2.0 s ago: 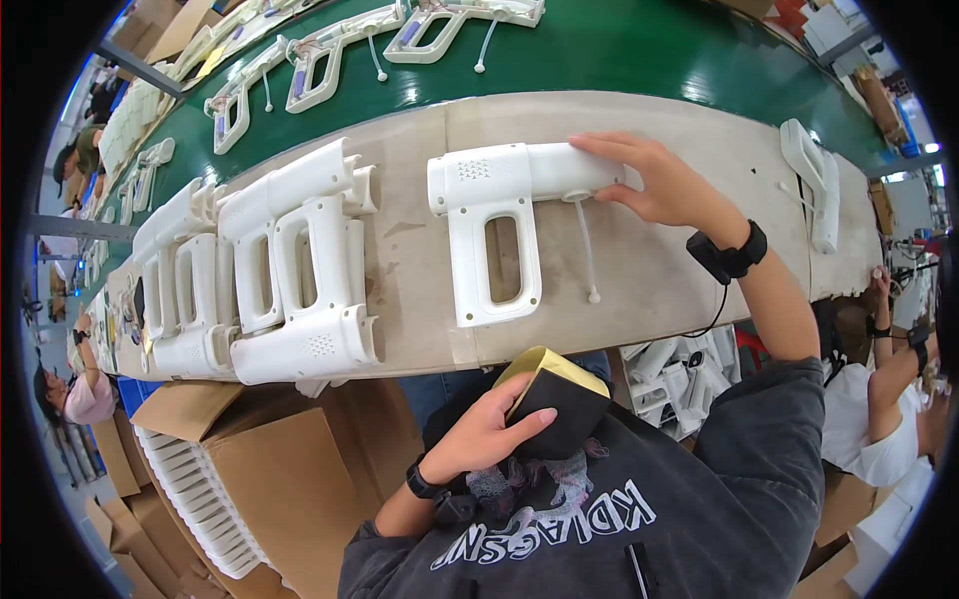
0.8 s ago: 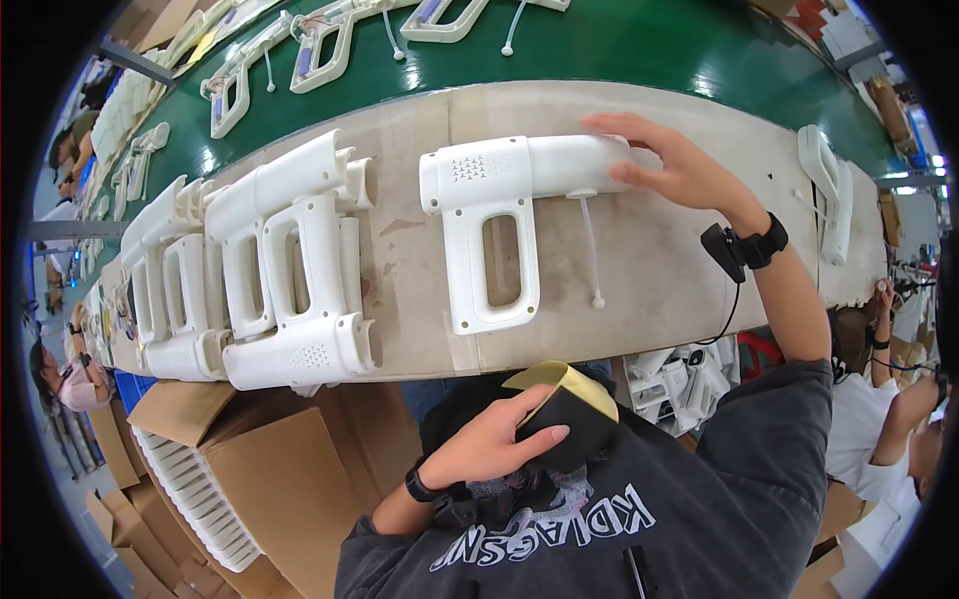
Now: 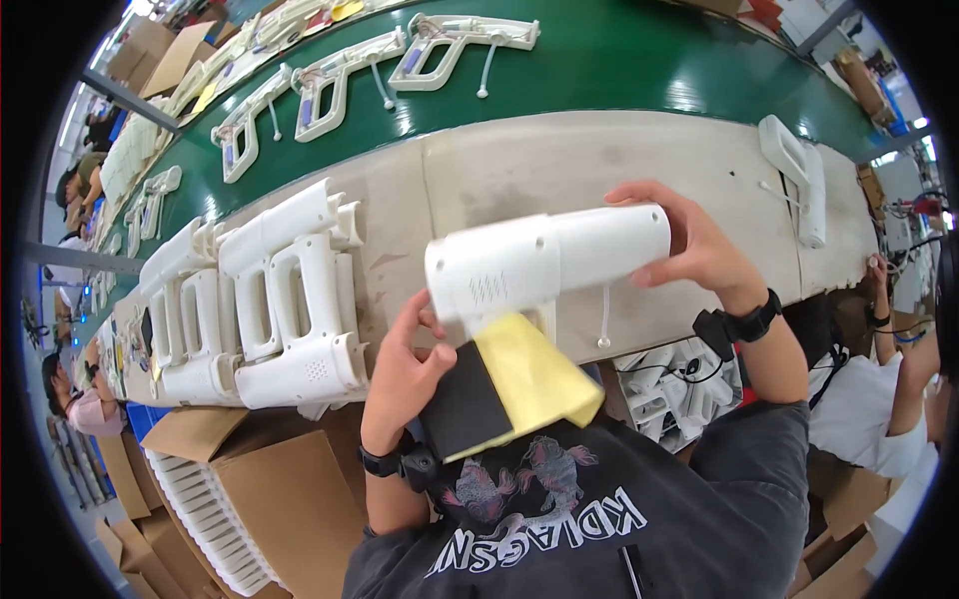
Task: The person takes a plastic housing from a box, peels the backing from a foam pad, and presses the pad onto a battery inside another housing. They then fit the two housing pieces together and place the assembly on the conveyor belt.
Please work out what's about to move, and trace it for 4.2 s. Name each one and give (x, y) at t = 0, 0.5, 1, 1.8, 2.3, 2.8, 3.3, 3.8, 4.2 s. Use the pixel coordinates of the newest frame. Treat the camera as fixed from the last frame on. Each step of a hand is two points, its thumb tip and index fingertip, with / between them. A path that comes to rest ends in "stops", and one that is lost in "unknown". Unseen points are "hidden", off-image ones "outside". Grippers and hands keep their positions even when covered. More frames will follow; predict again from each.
black foam pad sheet with yellow backing: (502, 389) (549, 442) (523, 436) (512, 448) (519, 459) (503, 459) (502, 426) (491, 399) (481, 388)
closed white spray gun housing: (532, 267) (577, 342) (762, 199) (799, 169) (802, 193) stops
open white housing with motor and battery: (453, 43) (453, 43) (453, 43) (453, 43) (453, 43) (485, 34) (497, 80) (493, 225) (490, 229)
left hand: (465, 348)/(434, 298) (513, 413)/(469, 335) (517, 348)/(522, 322) (518, 356)/(530, 347) (529, 369)/(544, 361) (484, 471)/(475, 424) (464, 449)/(474, 413) (460, 428)/(470, 381) (473, 415)/(478, 372)
right hand: (639, 286)/(610, 199) (669, 370)/(664, 267) (798, 219)/(785, 216) (819, 200)/(818, 208) (790, 155)/(804, 156) (466, 79)/(475, 66) (498, 174)/(509, 158) (513, 328)/(494, 315) (530, 375)/(505, 357)

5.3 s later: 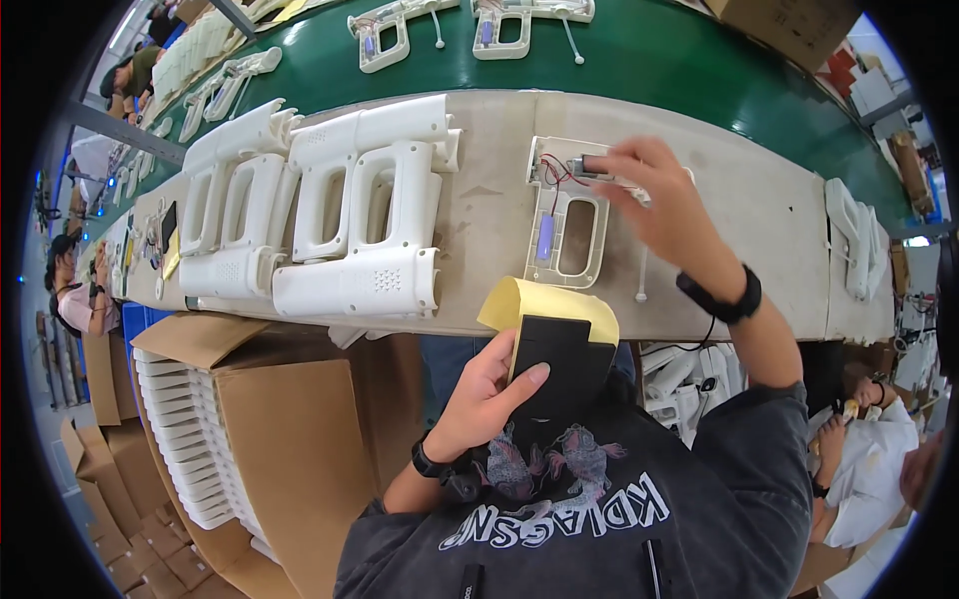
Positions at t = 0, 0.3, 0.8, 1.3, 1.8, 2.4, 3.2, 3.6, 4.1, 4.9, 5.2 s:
black foam pad sheet with yellow backing: (557, 347) (543, 348) (542, 380) (553, 386) (550, 379) (541, 387) (548, 348) (546, 332) (562, 346) (537, 333) (549, 352)
open white housing with motor and battery: (584, 189) (584, 189) (584, 189) (584, 189) (584, 189) (584, 189) (584, 189) (584, 189) (591, 191) (588, 189) (637, 227)
white vented housing cover: (348, 154) (348, 154) (348, 154) (348, 154) (348, 154) (339, 133) (606, 175) (611, 176) (615, 170) (603, 177) (657, 221)
small black foam pad: hidden (566, 319) (598, 223) (547, 234) (549, 235) (549, 235) hidden hidden hidden hidden hidden
left hand: (544, 372)/(550, 330) (544, 359)/(544, 332) (519, 401)/(527, 364) (535, 414)/(547, 380) (544, 393)/(551, 355) (538, 394)/(542, 359) (535, 241)/(526, 223) (546, 246)/(520, 214) (553, 256)/(526, 212) (545, 245)/(516, 216) (575, 271)/(567, 246)
right hand: (602, 191)/(595, 165) (573, 336)/(564, 310) (601, 246)/(592, 212) (580, 232)/(539, 228) (521, 140)/(479, 115) (452, 103)/(409, 60) (688, 200)/(681, 146) (689, 202)/(681, 148) (693, 202)/(683, 147) (673, 190)/(658, 164) (708, 241)/(692, 214)

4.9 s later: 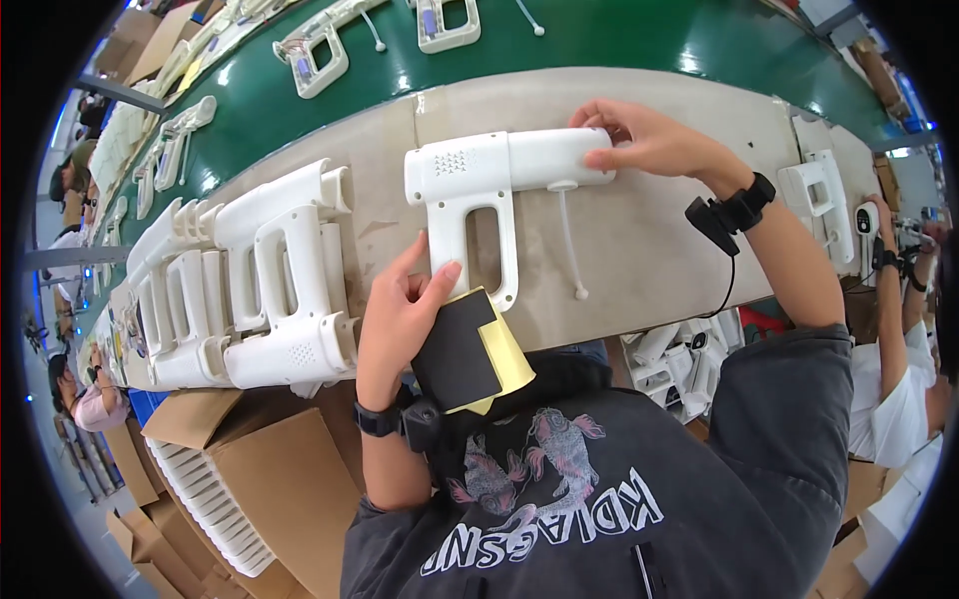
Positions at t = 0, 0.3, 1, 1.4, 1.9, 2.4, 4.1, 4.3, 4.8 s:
black foam pad sheet with yellow backing: (469, 355) (485, 373) (506, 401) (497, 413) (522, 435) (490, 411) (502, 413) (511, 419) (447, 365)
open white housing with motor and battery: (489, 189) (546, 217) (777, 128) (800, 131) (788, 124) stops
open white housing with motor and battery: (450, 16) (450, 16) (450, 16) (450, 16) outside (450, 13) (449, 206) stops
white vented housing cover: (485, 183) (554, 215) (786, 138) (805, 137) (792, 126) stops
left hand: (452, 266)/(425, 236) (490, 286)/(484, 255) (508, 307)/(518, 290) (504, 331)/(518, 313) (489, 425)/(498, 403) (475, 434)/(480, 401) (483, 422)/(485, 393) (491, 425)/(495, 399) (440, 361)/(430, 345)
right hand: (589, 163)/(571, 133) (644, 214)/(624, 181) (765, 135)/(757, 126) (768, 125)/(769, 115) (498, 40)/(498, 30) (491, 97)/(484, 82) (479, 164)/(463, 146) (479, 170)/(466, 151) (486, 333)/(476, 316)

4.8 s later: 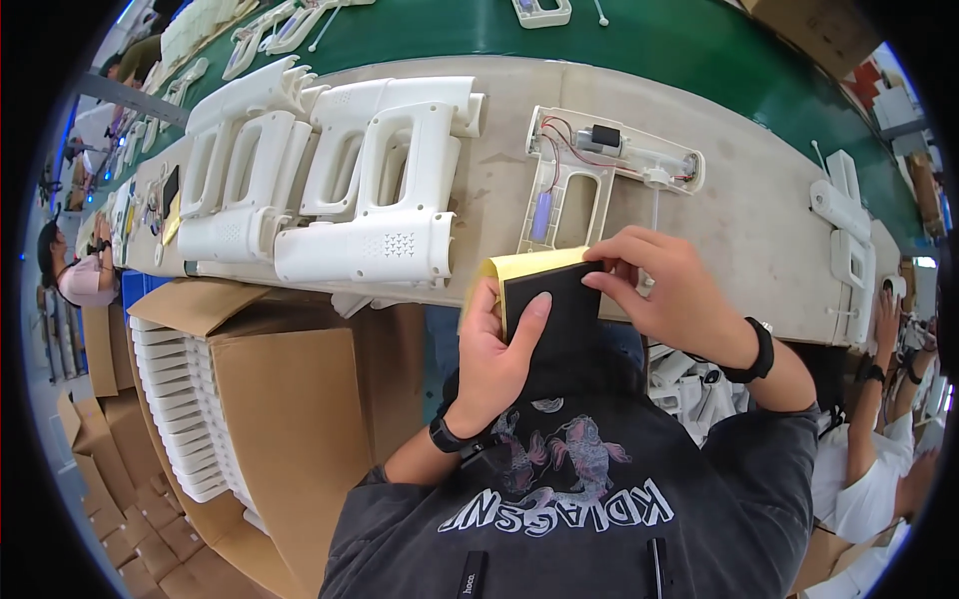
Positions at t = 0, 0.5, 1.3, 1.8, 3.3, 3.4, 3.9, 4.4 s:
black foam pad sheet with yellow backing: (547, 307) (515, 332) (560, 380) (560, 380) (576, 375) (574, 381) (538, 403) (540, 372)
white vented housing cover: (381, 220) (381, 220) (381, 220) (381, 220) (567, 291) (583, 298) (606, 145) (612, 148)
small black foam pad: hidden (570, 310) (549, 211) (543, 213) (554, 207) (554, 207) hidden hidden
left hand: (544, 300)/(532, 284) (535, 335)/(525, 304) (552, 409)/(554, 387) (555, 404)/(559, 381) (542, 380)/(558, 329) (534, 385)/(557, 336) (543, 329)/(565, 310) (518, 293)/(513, 251)
right hand: (598, 285)/(596, 265) (583, 317)/(564, 285) (552, 230)/(543, 195) (550, 223)/(537, 194) (684, 248)/(657, 188) (693, 246)/(663, 179) (699, 182)/(697, 124) (699, 183)/(692, 123)

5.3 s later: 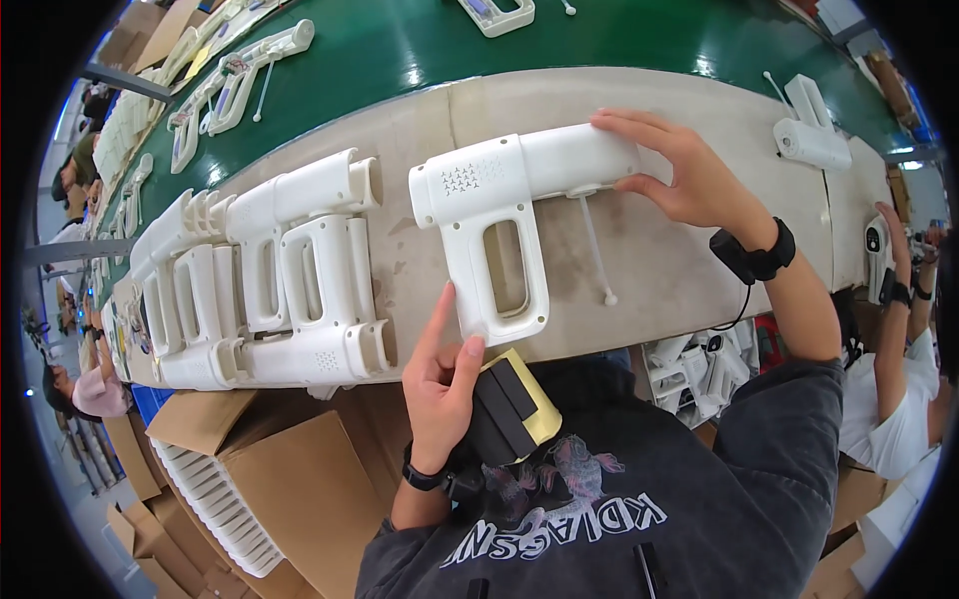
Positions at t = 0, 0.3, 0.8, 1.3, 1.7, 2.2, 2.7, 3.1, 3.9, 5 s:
black foam pad sheet with yellow backing: (511, 407) (518, 400) (489, 408) (547, 448) (532, 432) (535, 428) (538, 443) (540, 433) (493, 423) (483, 412)
open white housing with motor and battery: (508, 202) (510, 200) (506, 203) (706, 212) (854, 252) (840, 227) stops
open white housing with motor and battery: (498, 10) (498, 10) (498, 10) (498, 10) (498, 10) (498, 10) outside outside (514, 218) (505, 208)
white vented housing cover: (505, 195) (507, 193) (503, 197) (712, 207) (857, 259) (844, 232) stops
left hand: (476, 341)/(442, 289) (485, 336)/(447, 286) (482, 331)/(464, 292) (556, 379)/(566, 348) (549, 353)/(565, 338) (540, 346)/(557, 336) (497, 445)/(495, 402) (517, 444)/(529, 408) (459, 433)/(470, 382) (510, 414)/(476, 366)
right hand: (631, 183)/(597, 120) (624, 175)/(591, 118) (610, 169)/(589, 135) (803, 225)/(781, 213) (855, 281)/(845, 271) (773, 234)/(767, 239) (555, 23)/(543, 6) (566, 20)/(561, 10) (539, 314)/(541, 299) (534, 403)/(495, 386)

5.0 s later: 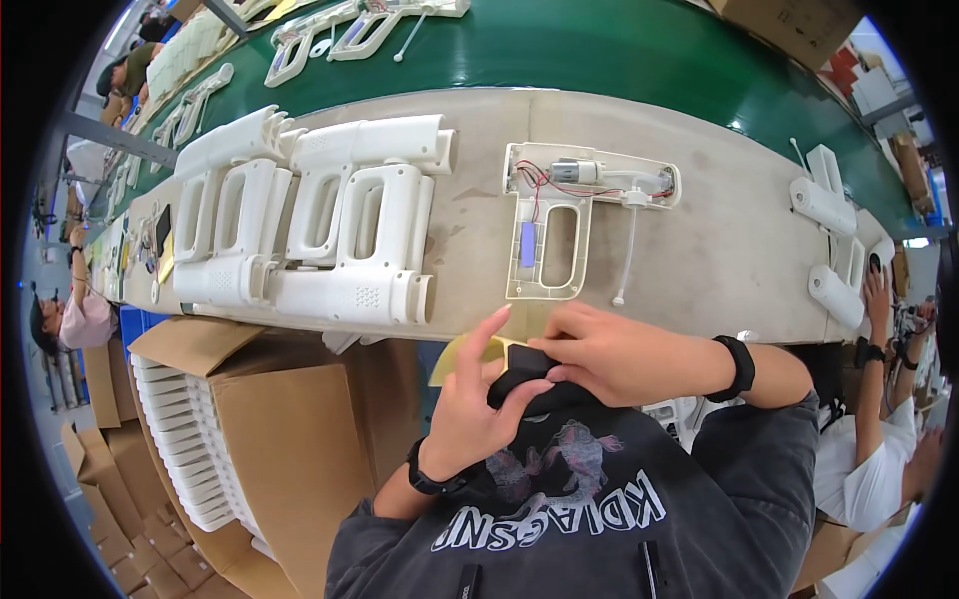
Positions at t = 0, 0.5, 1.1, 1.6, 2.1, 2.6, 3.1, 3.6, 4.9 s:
black foam pad sheet with yellow backing: (509, 377) (529, 379) (529, 365) (479, 367) (539, 394) (535, 387) (531, 377) (519, 394) (521, 365)
white vented housing cover: (345, 168) (345, 168) (345, 168) (345, 168) (345, 168) (345, 168) (345, 168) (345, 168) (584, 184)
small black foam pad: hidden hidden hidden (513, 346) (531, 238) (532, 238) (531, 240) (534, 238) hidden
left hand: (534, 385)/(513, 332) (518, 383)/(473, 313) (522, 365)/(484, 336) (520, 365)/(488, 332) (529, 391)/(511, 352) (530, 385)/(509, 336) (542, 322)/(525, 261) (533, 342)/(510, 283) (478, 279)/(478, 244)
right hand: (559, 377)/(528, 352) (597, 191)/(586, 171) (586, 235)/(572, 214) (517, 365)/(517, 332) (542, 256)/(536, 224) (543, 253)/(535, 222) (544, 255)/(529, 225) (527, 177)/(511, 158) (684, 202)/(670, 145)

